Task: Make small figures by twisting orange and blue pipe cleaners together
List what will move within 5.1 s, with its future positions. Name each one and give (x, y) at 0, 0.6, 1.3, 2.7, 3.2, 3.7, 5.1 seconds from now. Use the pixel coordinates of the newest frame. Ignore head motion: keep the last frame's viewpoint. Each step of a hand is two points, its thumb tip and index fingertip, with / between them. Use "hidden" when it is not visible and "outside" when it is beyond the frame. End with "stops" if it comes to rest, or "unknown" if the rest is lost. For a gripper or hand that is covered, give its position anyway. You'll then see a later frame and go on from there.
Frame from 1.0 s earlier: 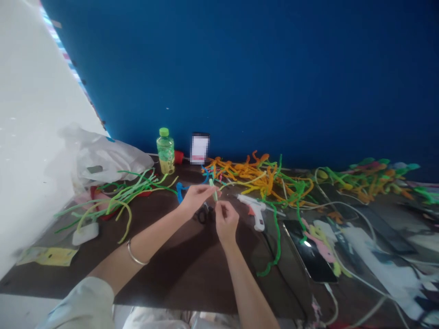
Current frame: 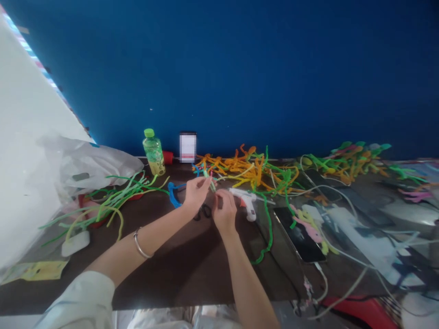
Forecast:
short pale green pipe cleaner: (211, 182) (214, 183) (214, 186) (185, 192) (182, 197) stops
blue pipe cleaner figure: (172, 193) (172, 193) (172, 193) (170, 174) (175, 176) (181, 177) (183, 178)
white hot glue gun: (246, 200) (246, 200) (246, 200) (246, 200) (244, 197) (243, 189) (208, 186)
long dark green twisted pipe cleaner: (270, 233) (270, 233) (270, 233) (270, 233) (270, 233) (271, 223) (249, 241)
left hand: (212, 177)/(215, 181) (214, 177)/(217, 181) (214, 178)/(216, 179) (168, 177)/(173, 184) (176, 181)/(181, 185) (179, 184)/(183, 189) (182, 185)/(184, 192)
right hand: (218, 196)/(215, 195) (219, 193)/(221, 187) (218, 193)/(217, 196) (192, 199)/(196, 202) (238, 202)/(245, 207) (234, 198)/(240, 203) (205, 195)/(210, 195)

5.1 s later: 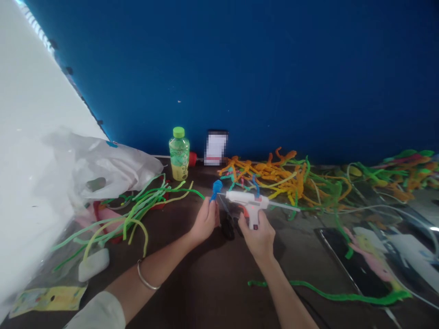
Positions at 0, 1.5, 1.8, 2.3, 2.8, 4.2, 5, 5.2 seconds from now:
short pale green pipe cleaner: (217, 217) (217, 217) (217, 217) (217, 217) (217, 217) (222, 210) (224, 213) (227, 211)
blue pipe cleaner figure: (216, 191) (196, 186) (190, 183) (192, 183) (192, 183) (214, 192) (217, 193) (217, 194)
white hot glue gun: (250, 204) (292, 206) (284, 209) (288, 213) stops
left hand: (215, 200)/(216, 208) (199, 193)/(203, 199) (194, 192)/(198, 197) (194, 191)/(199, 196) (194, 192)/(200, 195) (221, 209)/(218, 196) (225, 212)/(221, 200) (227, 213)/(222, 199)
right hand: (243, 213)/(249, 214) (280, 213)/(286, 219) (281, 209)/(289, 207) unknown

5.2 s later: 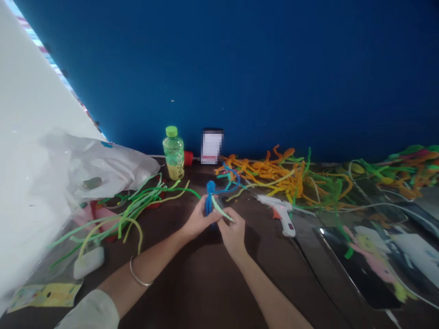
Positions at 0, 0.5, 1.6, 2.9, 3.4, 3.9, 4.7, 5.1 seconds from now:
short pale green pipe cleaner: (220, 209) (214, 197) (212, 197) stops
left hand: (220, 211)/(216, 198) (213, 203)/(217, 205) (209, 199)/(212, 211) (214, 201)/(219, 205) (212, 201)/(217, 207) (211, 199)/(211, 210) stops

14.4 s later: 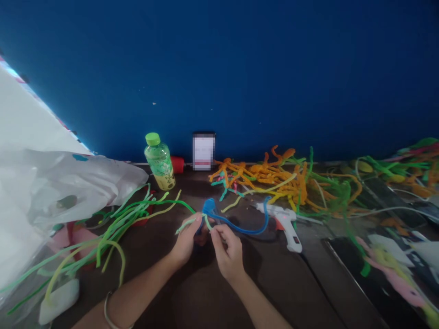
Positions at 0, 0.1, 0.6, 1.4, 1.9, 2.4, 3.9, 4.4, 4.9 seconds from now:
short pale green pipe cleaner: (202, 215) (203, 214) (206, 218) (212, 220) stops
blue pipe cleaner figure: (209, 208) (208, 208) (212, 211) (213, 213) stops
left hand: (201, 216)/(207, 226) (202, 215)/(207, 226) (209, 222)/(208, 228) (212, 224)/(215, 226) (210, 222)/(210, 232) (206, 219)/(203, 234) (205, 218)/(200, 235) (198, 212)/(204, 229) (205, 222)/(201, 233)
right hand: (213, 231)/(210, 237) (212, 231)/(210, 236) (212, 230)/(212, 220) (216, 226)/(215, 224) stops

